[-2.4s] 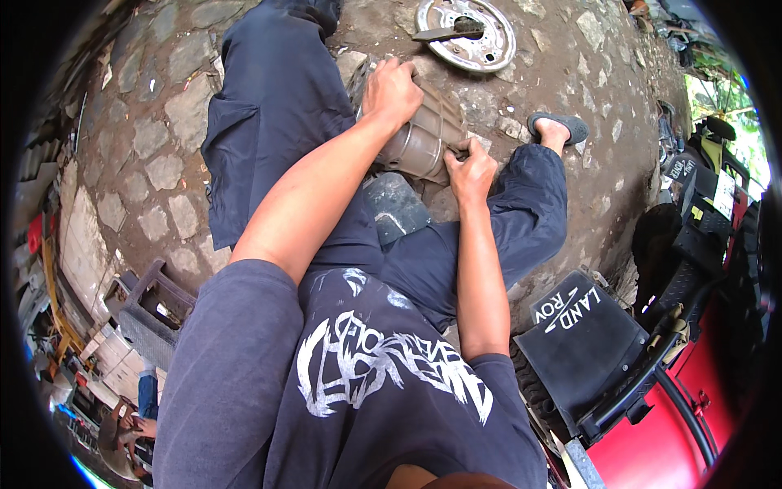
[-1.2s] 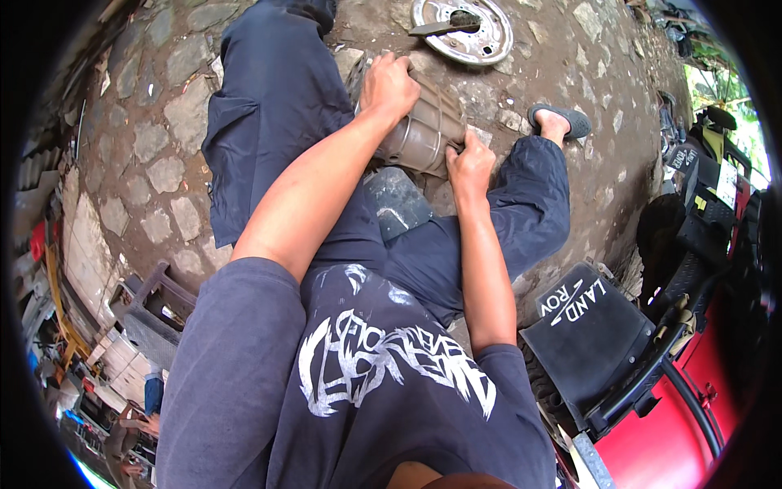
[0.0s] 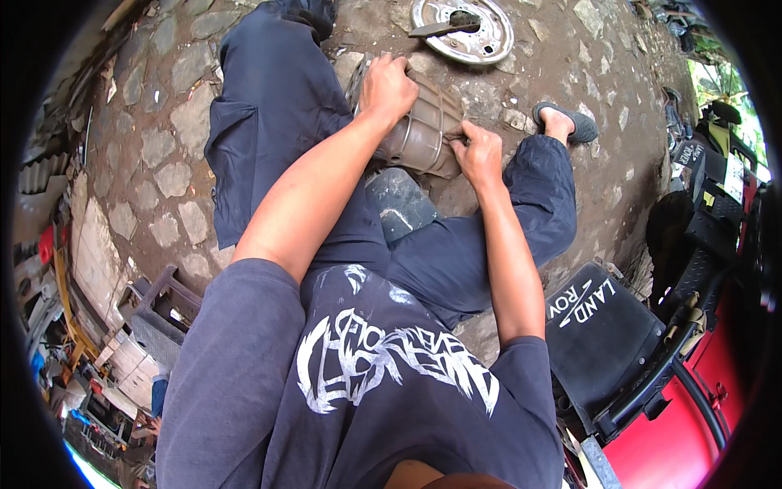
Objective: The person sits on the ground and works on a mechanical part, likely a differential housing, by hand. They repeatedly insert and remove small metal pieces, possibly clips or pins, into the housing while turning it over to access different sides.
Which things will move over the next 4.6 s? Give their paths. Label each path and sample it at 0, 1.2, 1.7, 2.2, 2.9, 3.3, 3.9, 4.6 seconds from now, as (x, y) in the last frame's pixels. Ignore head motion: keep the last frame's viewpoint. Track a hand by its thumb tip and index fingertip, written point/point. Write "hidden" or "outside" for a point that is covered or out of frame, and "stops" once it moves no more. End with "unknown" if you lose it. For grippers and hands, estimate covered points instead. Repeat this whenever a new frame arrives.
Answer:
small brown sandpaper piece: (456, 137) (463, 139) (464, 136) (451, 131) (452, 133) (448, 125) (514, 111) (511, 142)
left hand: (401, 78)/(403, 66) (401, 80)/(403, 70) (401, 80)/(405, 71) (401, 80)/(405, 73) (398, 79)/(400, 70) (394, 75)/(396, 68) (417, 67)/(412, 59) (418, 112)/(414, 101)
right hand: (452, 141)/(458, 134) (455, 145)/(464, 136) (453, 142)/(461, 128) (448, 138)/(454, 127) (445, 139)/(452, 128) (442, 131)/(447, 123) (514, 118)/(522, 112) (508, 149)/(513, 139)

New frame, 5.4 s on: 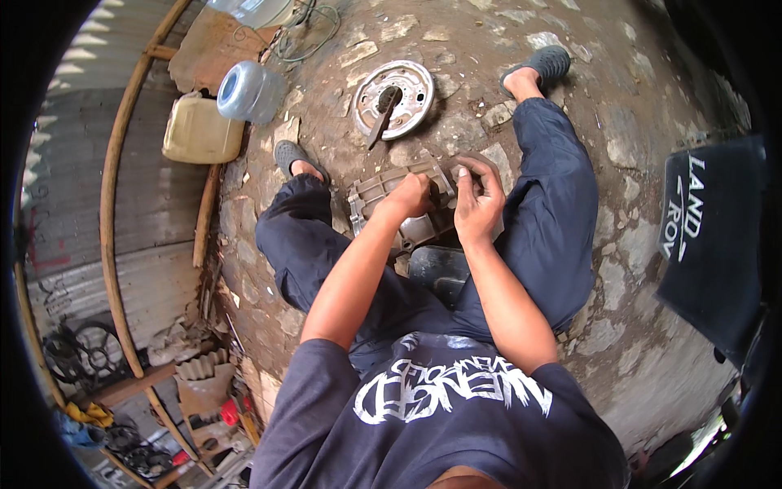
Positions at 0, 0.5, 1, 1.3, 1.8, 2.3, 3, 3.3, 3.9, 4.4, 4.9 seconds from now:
ribbed metal gearbox housing: (402, 204) (403, 209) (405, 205) (407, 206) (396, 212) (386, 205) stops
small brown sandpaper piece: (459, 167) (471, 167) (466, 164) (468, 166) (472, 156) (376, 129) (367, 152) (357, 129) (354, 117) (352, 108) (352, 105)
left hand: (429, 205)/(432, 200) (443, 205)/(438, 192) (452, 200)/(445, 185) (442, 204)/(441, 189) (414, 188)/(409, 180) (365, 131)/(367, 121) (357, 154)/(358, 152) (344, 131)/(356, 129) (339, 121)/(349, 112) (329, 112)/(330, 103) (342, 115)/(336, 100)
right hand: (466, 171)/(463, 161) (471, 171)/(467, 162) (465, 169)/(465, 155) (468, 171)/(464, 158) (474, 161)/(470, 150) (385, 156)/(388, 134) (373, 151)/(378, 144) (361, 124)/(368, 125) (358, 116)/(362, 110) (355, 109)/(357, 104) (355, 108)/(358, 101)

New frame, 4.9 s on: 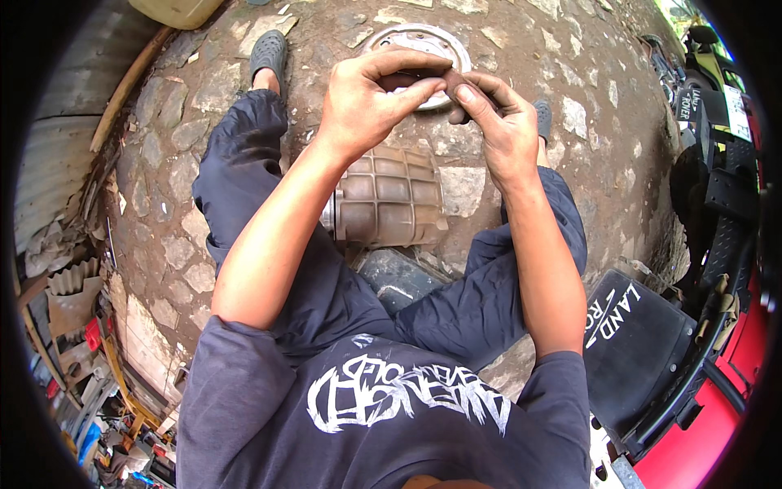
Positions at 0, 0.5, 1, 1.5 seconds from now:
small brown sandpaper piece: (453, 83) (457, 93) (460, 85) (485, 101)
left hand: (438, 86)/(443, 62) (448, 107)/(449, 79) (447, 96)/(442, 71) (468, 109)/(466, 91)
right hand: (457, 90)/(453, 78) (464, 98)/(459, 75) (462, 95)/(450, 67) (496, 105)/(482, 82)

